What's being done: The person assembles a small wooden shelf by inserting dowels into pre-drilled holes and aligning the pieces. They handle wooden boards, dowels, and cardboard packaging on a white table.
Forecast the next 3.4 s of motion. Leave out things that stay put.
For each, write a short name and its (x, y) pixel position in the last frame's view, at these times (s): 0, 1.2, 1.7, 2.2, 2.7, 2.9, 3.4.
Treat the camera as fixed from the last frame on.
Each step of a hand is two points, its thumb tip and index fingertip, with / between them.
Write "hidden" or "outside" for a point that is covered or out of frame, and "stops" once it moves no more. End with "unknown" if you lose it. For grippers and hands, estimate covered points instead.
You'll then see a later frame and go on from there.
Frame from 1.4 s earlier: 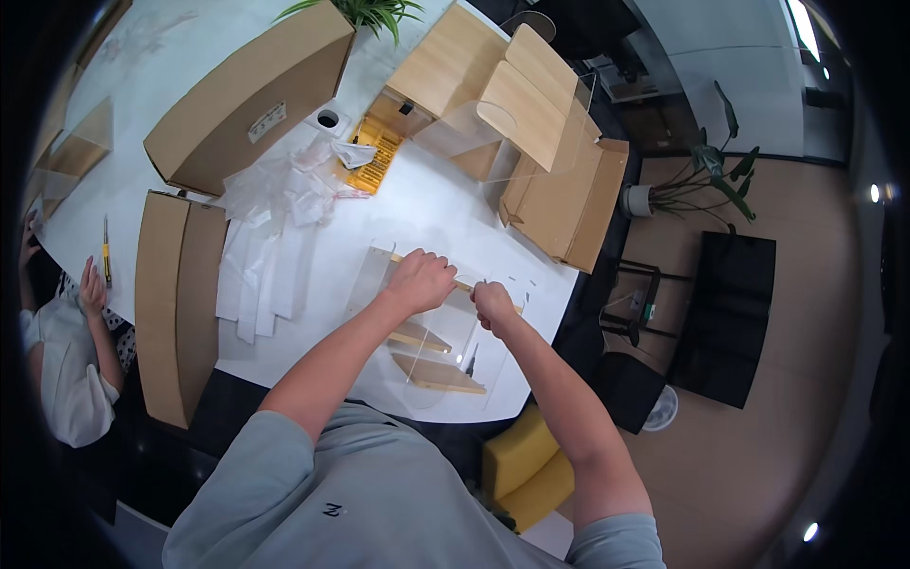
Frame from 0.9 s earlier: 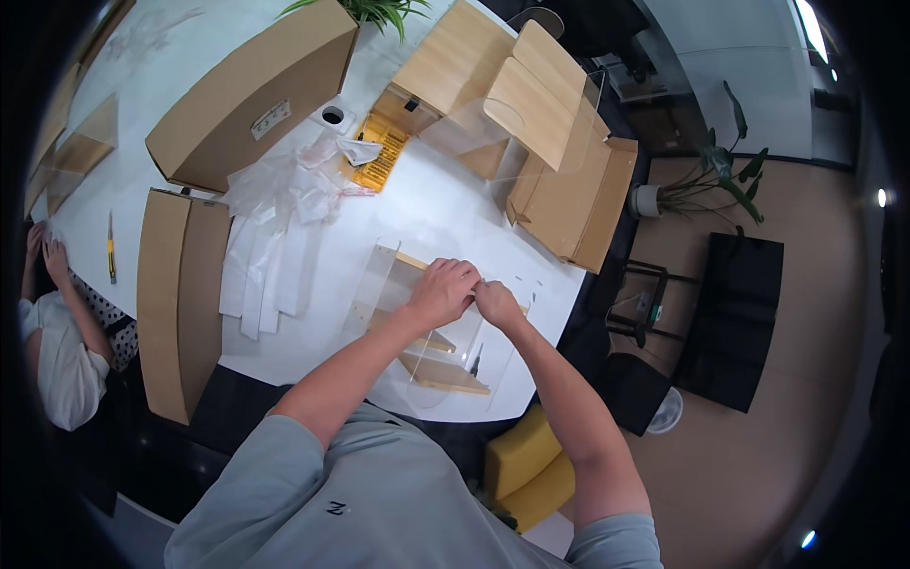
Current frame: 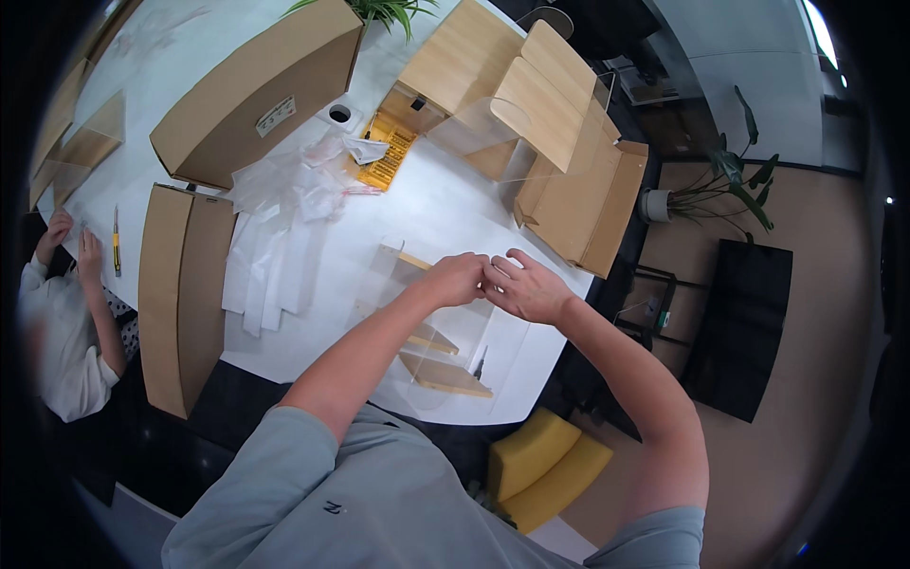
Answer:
left hand: (482, 291)/(480, 279) (451, 293)/(438, 281) stops
right hand: (501, 293)/(497, 287) (488, 294)/(487, 307) (491, 299)/(495, 298) (488, 299)/(481, 304) (490, 299)/(495, 303) stops

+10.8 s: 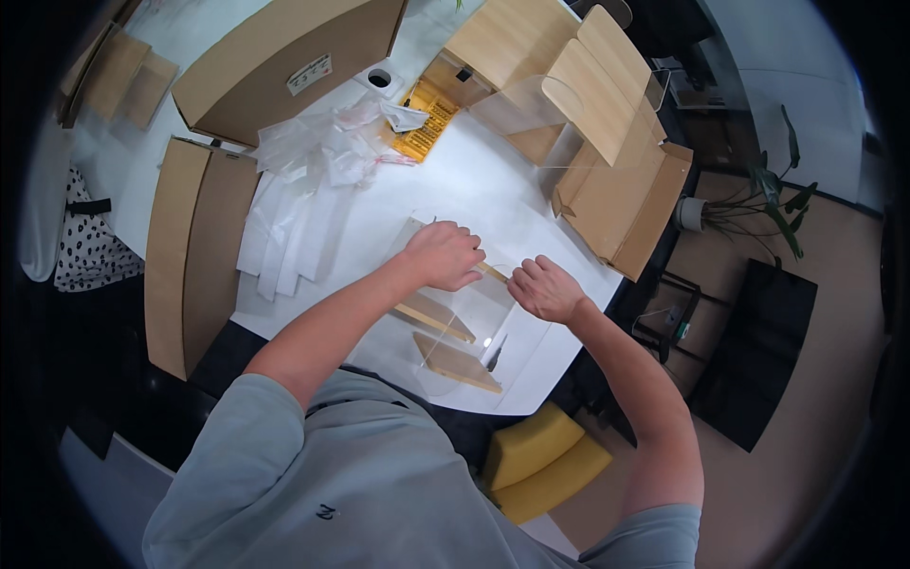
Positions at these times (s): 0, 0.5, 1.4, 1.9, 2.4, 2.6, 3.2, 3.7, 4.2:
small metal hex key: (508, 280) (508, 280) (484, 349) (475, 335) stops
left hand: (476, 276)/(464, 261) (477, 277)/(464, 262) (445, 313)/(444, 296) (447, 313)/(441, 307) (449, 306)/(445, 304) (448, 306)/(445, 304) (451, 309)/(447, 306) (452, 313)/(449, 310) unknown
right hand: (521, 288)/(527, 288) (515, 289)/(517, 295) (490, 352)/(484, 351) (482, 345)/(479, 347) stops

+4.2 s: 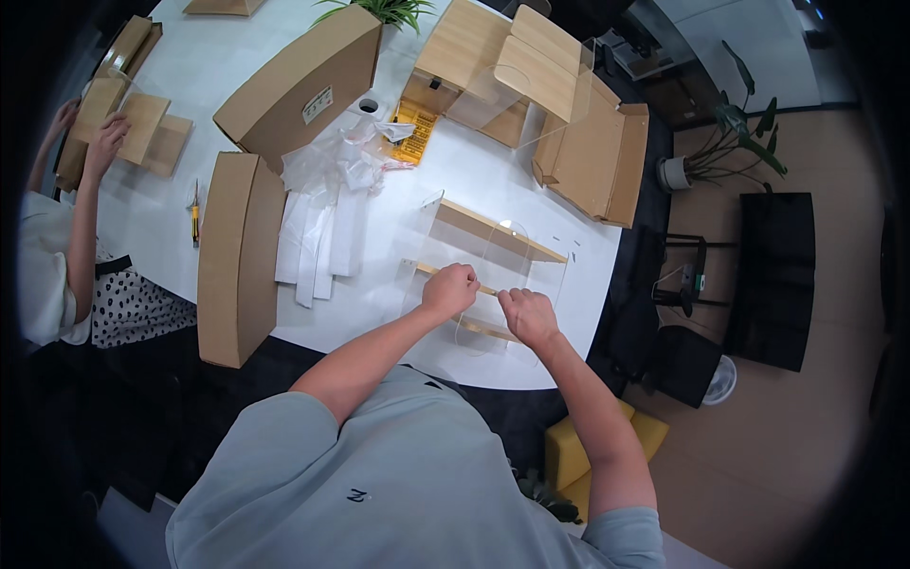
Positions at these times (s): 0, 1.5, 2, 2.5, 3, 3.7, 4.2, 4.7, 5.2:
right hand: (508, 304)/(510, 304) (518, 307)/(519, 302) (509, 297)/(515, 295) (506, 287)/(511, 290) (506, 284)/(503, 297) (487, 291)/(502, 276) (505, 296)/(502, 288) (506, 293)/(516, 288) (503, 287)/(499, 299)

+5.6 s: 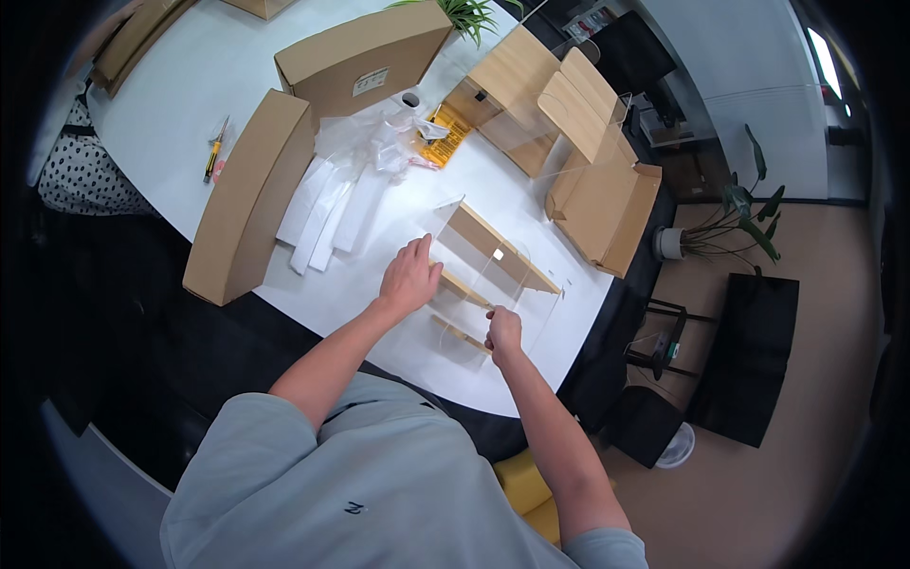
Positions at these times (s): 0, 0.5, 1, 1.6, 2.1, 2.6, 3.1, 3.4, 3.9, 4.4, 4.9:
right hand: (497, 308)/(487, 316) (503, 315)/(509, 318) (504, 312)/(504, 312) (499, 311)/(503, 313) (487, 307)/(480, 308) (499, 311)/(505, 316) stops

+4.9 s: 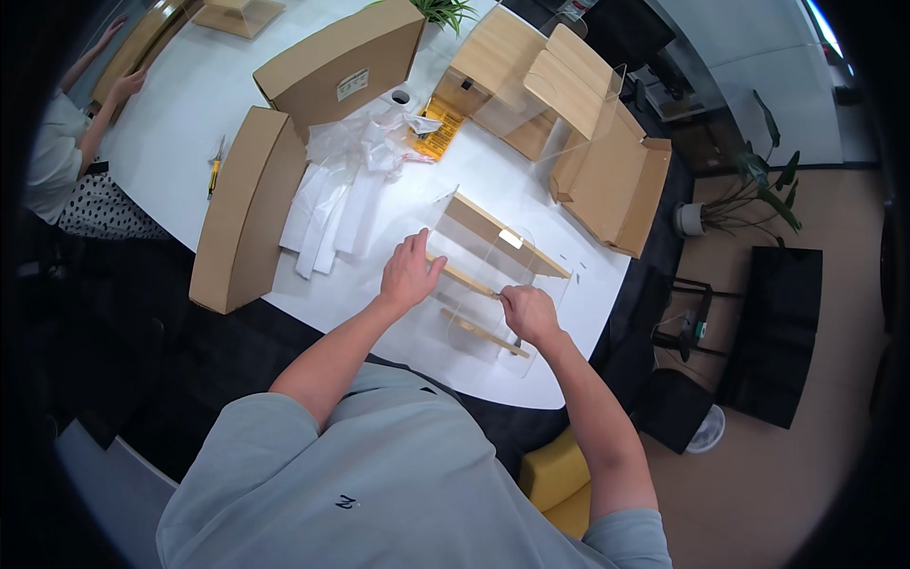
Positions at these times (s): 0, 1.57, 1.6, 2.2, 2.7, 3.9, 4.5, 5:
left hand: (440, 261)/(423, 231) (441, 259)/(423, 230) (441, 259)/(423, 230) (438, 259)/(421, 229) (440, 259)/(420, 230) (442, 261)/(423, 232) (439, 257)/(420, 226) (474, 296)/(471, 283)
right hand: (507, 298)/(509, 303) (500, 295)/(503, 300) (503, 296)/(506, 301) (505, 298)/(510, 300) (503, 297)/(505, 300) (503, 304)/(507, 306) (490, 287)/(495, 286) (473, 275)/(489, 276)

